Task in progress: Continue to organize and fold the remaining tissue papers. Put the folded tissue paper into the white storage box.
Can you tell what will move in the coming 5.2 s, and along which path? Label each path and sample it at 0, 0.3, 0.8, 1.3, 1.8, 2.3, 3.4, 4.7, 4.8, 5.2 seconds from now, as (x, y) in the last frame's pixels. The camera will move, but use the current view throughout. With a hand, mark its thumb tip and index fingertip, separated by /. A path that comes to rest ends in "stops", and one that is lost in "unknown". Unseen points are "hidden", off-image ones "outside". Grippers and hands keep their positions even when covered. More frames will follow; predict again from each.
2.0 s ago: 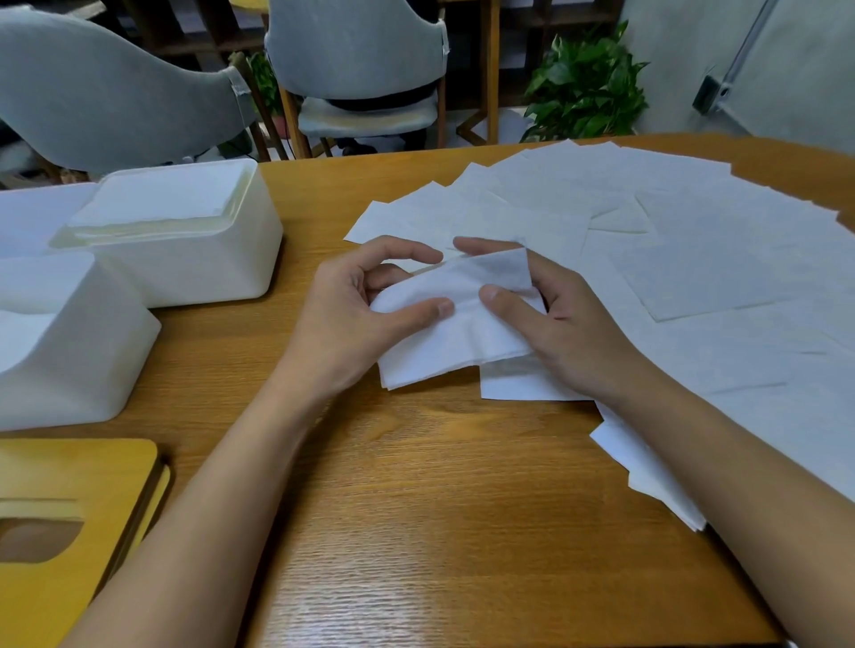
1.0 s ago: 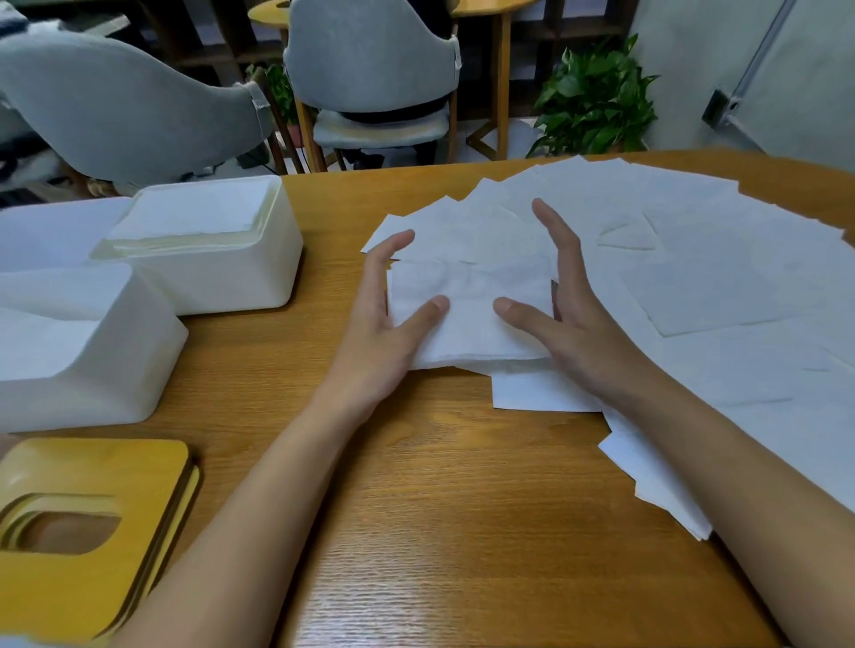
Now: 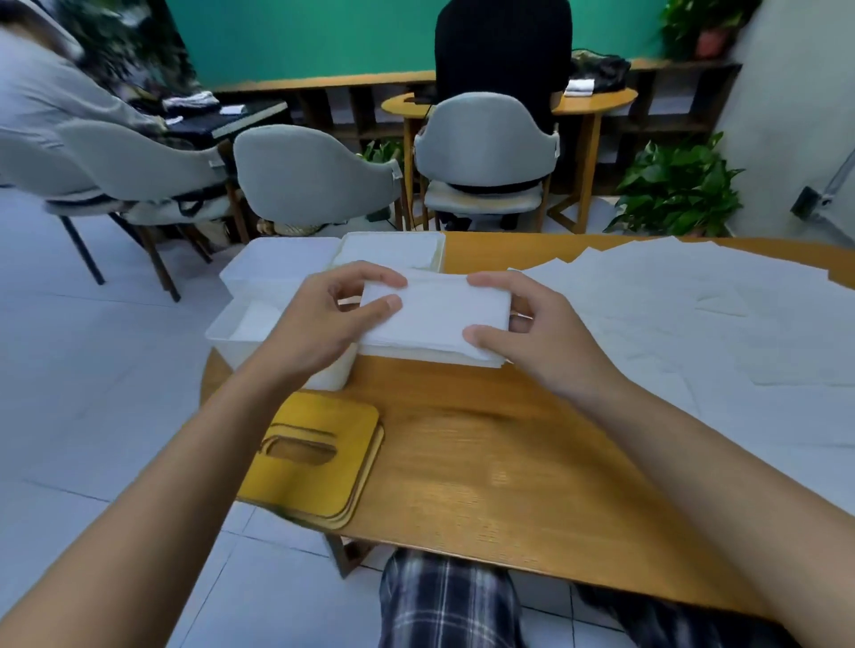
stack of folded white tissues: (434, 315) (320, 302) (291, 319) (296, 327) (302, 331) (303, 323) stops
stack of folded white tissues: hidden hidden hidden hidden hidden hidden (596, 357) (618, 314) (626, 315) (632, 318)
left hand: (396, 295)/(403, 286) (278, 284)/(285, 270) (249, 309)/(264, 294) (249, 327)/(271, 302) (261, 336)/(285, 314) (313, 299)/(326, 266) (590, 355)/(590, 334) (571, 298)/(580, 297) (570, 293)/(579, 287) (584, 303)/(574, 291)
right hand: (465, 330)/(468, 279) (354, 313)/(357, 272) (312, 327)/(314, 290) (303, 334)/(304, 282) (301, 333)/(302, 272) (343, 310)/(342, 257) (613, 373)/(613, 339) (648, 313)/(672, 273) (654, 310)/(693, 273) (648, 330)/(632, 317)

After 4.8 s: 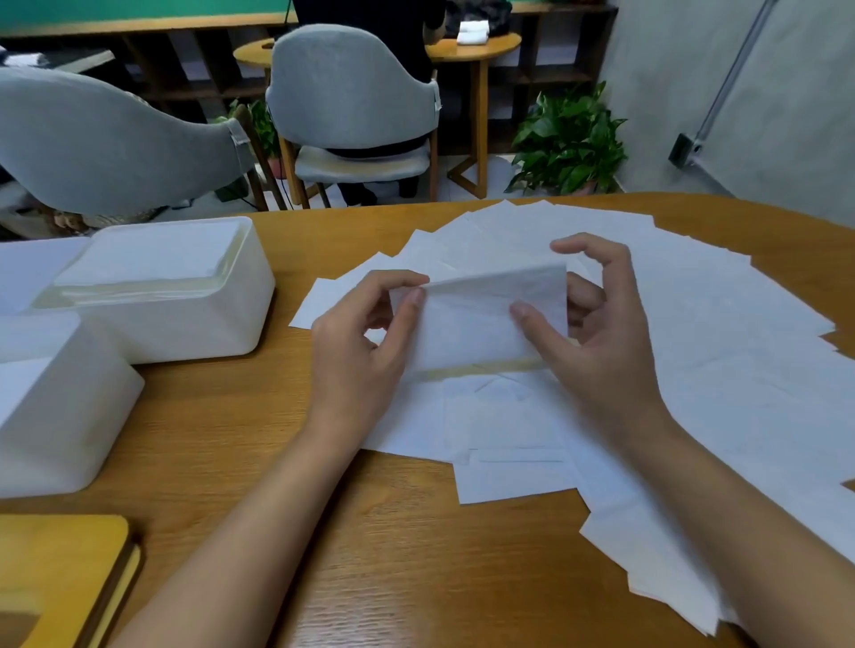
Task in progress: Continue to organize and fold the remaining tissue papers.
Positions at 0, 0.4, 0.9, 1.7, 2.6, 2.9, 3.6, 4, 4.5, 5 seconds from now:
stack of folded white tissues: (484, 318) (495, 318) (528, 287) (486, 339) (489, 344) (491, 331) (525, 303) (510, 296) (513, 304) (483, 353)
white tissue sheet: hidden hidden hidden hidden hidden hidden (468, 385) (487, 347) (471, 320) (481, 355)
left hand: (410, 293)/(420, 284) (430, 306)/(416, 290) (479, 358)/(490, 342) (450, 313)/(441, 287) (449, 311)/(448, 287) (444, 301)/(425, 277) (482, 373)/(477, 367) (465, 329)/(465, 329) (443, 313)/(439, 290) (457, 325)/(459, 303)
right hand: (518, 308)/(559, 253) (518, 329)/(496, 317) (549, 312)/(528, 285) (509, 322)/(506, 309) (513, 317)/(518, 267) (515, 332)/(494, 319) (548, 312)/(523, 291) (525, 349)/(499, 303) (524, 315)/(521, 306) (500, 335)/(506, 266)

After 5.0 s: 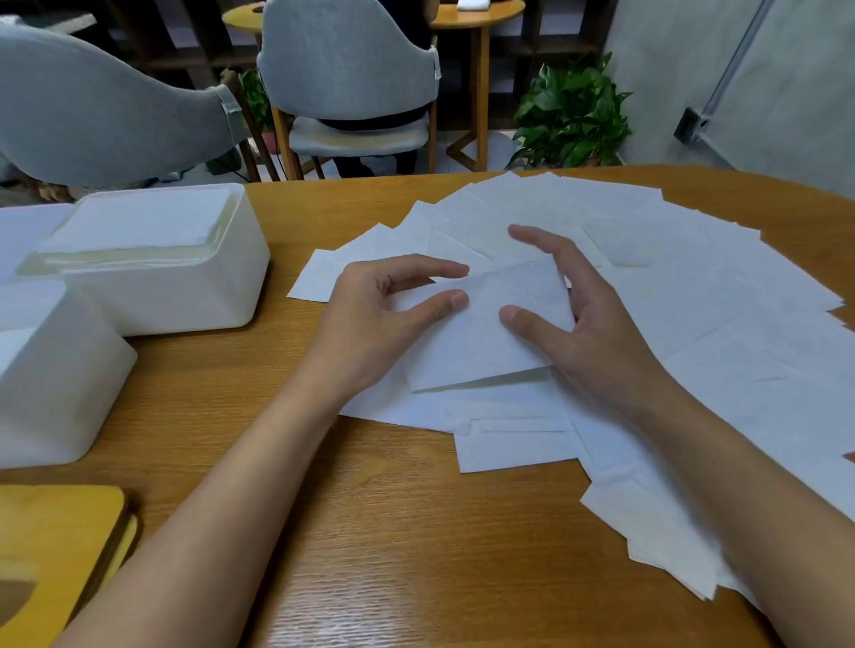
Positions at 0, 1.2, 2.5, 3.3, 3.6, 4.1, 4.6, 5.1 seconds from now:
stack of folded white tissues: (486, 323) (530, 283) (511, 252) (513, 313) (515, 309) (490, 323) (487, 313) (516, 292)
white tissue sheet: hidden (502, 384) (479, 319) (448, 275) (480, 311) (482, 322) hidden hidden
left hand: (459, 294)/(462, 273) (499, 351)/(494, 326) (424, 290)/(439, 281) (409, 264)/(422, 250) (441, 288)/(452, 276) (461, 297)/(472, 282) (454, 281)/(453, 256) (448, 371)/(438, 324)
right hand: (504, 306)/(511, 233) (557, 281)/(534, 261) (548, 266)/(509, 266) (544, 277)/(546, 215) (534, 278)/(503, 258) (513, 288)/(523, 216) (525, 300)/(498, 305) (548, 296)/(516, 280)

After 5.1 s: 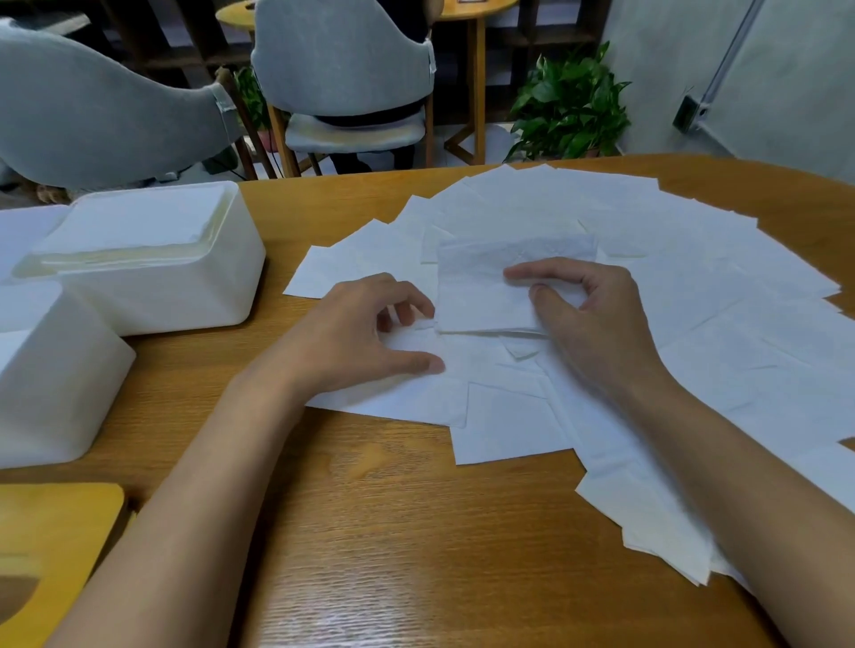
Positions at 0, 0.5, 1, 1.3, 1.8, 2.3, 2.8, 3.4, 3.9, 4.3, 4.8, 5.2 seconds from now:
stack of folded white tissues: (510, 285) (514, 277) (500, 288) (464, 327) (469, 318) (516, 276) (517, 277) (515, 277) (495, 293) (475, 307) (484, 300) (501, 277)
white tissue sheet: (394, 385) (395, 358) (440, 343) (453, 336) hidden hidden hidden hidden hidden hidden hidden hidden
white tissue sheet: hidden hidden hidden hidden hidden (493, 372) (496, 374) (491, 357) (481, 302) (475, 307) hidden hidden
left hand: (443, 364)/(433, 318) (425, 329)/(419, 321) (454, 308)/(444, 278) (450, 300)/(442, 269) (451, 281)/(441, 255) (499, 391)/(477, 354) (501, 384)/(505, 371) (498, 350)/(495, 347) (445, 266)/(449, 267) (445, 276)/(439, 264) (440, 264)/(426, 239) (451, 281)/(416, 244)
right hand: (542, 288)/(510, 272) (542, 283)/(513, 263) (487, 300)/(483, 307) (474, 313)/(478, 237) (501, 301)/(478, 289) (548, 283)/(521, 263) (547, 285)/(518, 267) (545, 284)/(518, 264) (563, 243)/(499, 275) (503, 293)/(499, 235) (512, 288)/(529, 216) (532, 284)/(508, 264)

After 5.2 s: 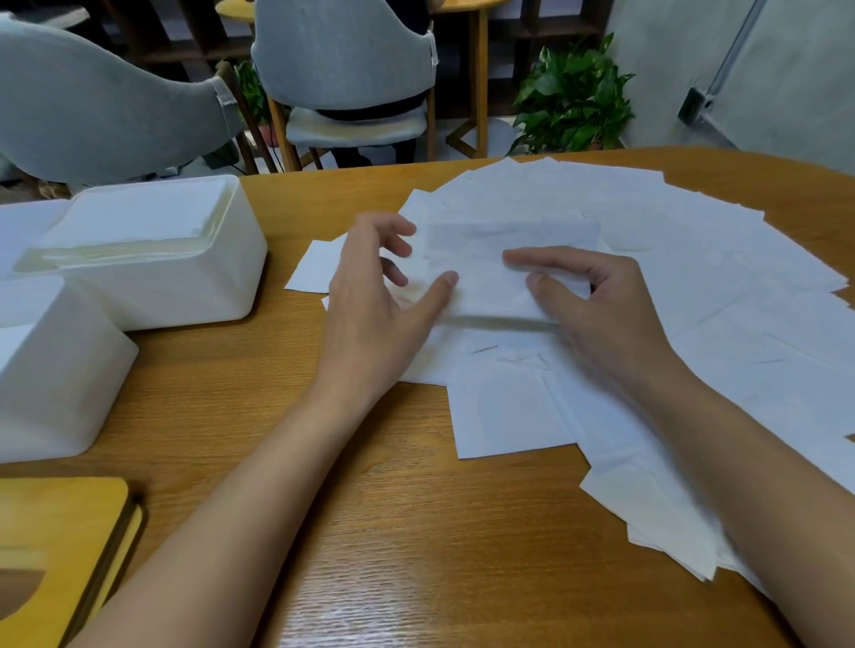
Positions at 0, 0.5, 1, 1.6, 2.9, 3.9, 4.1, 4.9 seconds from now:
stack of folded white tissues: (505, 271) (513, 271) (520, 264) (483, 285) (524, 266) (558, 270) (488, 289) (490, 284)
white tissue sheet: (509, 408) (511, 407) (463, 323) (483, 285) hidden hidden hidden hidden
white tissue sheet: hidden hidden hidden hidden (441, 341) (460, 284) (484, 288) hidden
left hand: (454, 275)/(419, 238) (507, 389)/(493, 366) (442, 277)/(446, 265) (454, 266)/(438, 237) (489, 348)/(483, 318) (385, 239)/(405, 256) (428, 253)/(432, 259) (439, 258)/(414, 215)
right hand: (536, 278)/(511, 258) (545, 277)/(514, 259) (535, 257)/(514, 255) (506, 284)/(502, 241) (546, 274)/(522, 248) (557, 238)/(511, 265) (512, 277)/(505, 286) (518, 286)/(500, 253)

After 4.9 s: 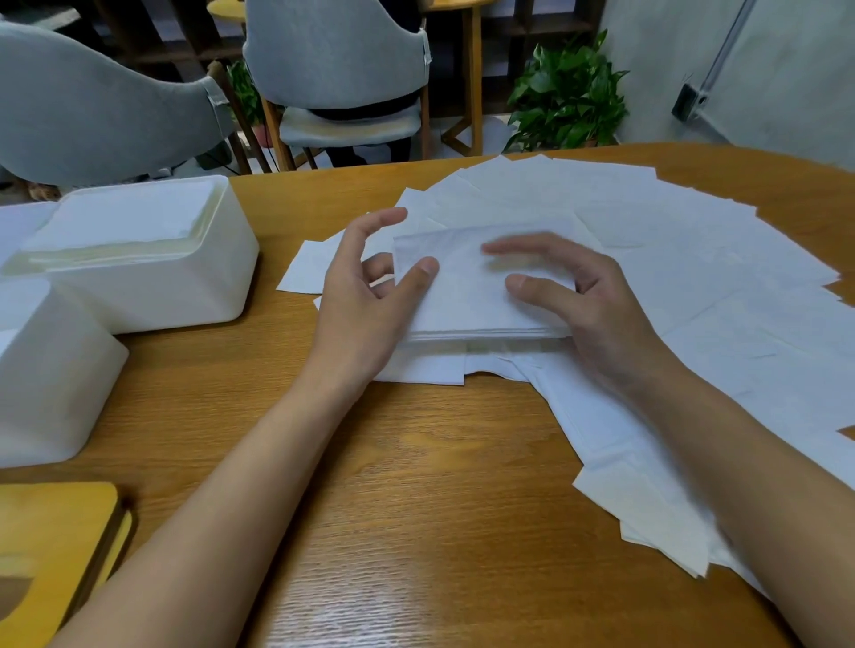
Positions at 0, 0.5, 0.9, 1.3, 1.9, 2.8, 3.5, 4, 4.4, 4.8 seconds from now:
stack of folded white tissues: (481, 282) (517, 260) (522, 259) (518, 261) (520, 261) (469, 317) (467, 317) (477, 295) (487, 278) (511, 263)
white tissue sheet: (421, 362) (421, 362) (421, 362) (437, 349) (433, 312) (466, 313) hidden hidden hidden hidden
left hand: (429, 257)/(404, 214) (461, 333)/(442, 311) (416, 320)/(435, 319) (484, 380)/(463, 311) (425, 303)/(437, 303) (447, 275)/(431, 220) (437, 275)/(436, 232) (446, 256)/(428, 225) (457, 278)/(412, 222) (483, 361)/(493, 337)
right hand: (509, 283)/(491, 250) (544, 267)/(514, 249) (549, 267)/(519, 252) (549, 265)/(518, 255) (546, 266)/(516, 247) (490, 296)/(477, 260) (491, 291)/(504, 203) (509, 274)/(536, 184) (519, 288)/(494, 263) (535, 273)/(514, 243)

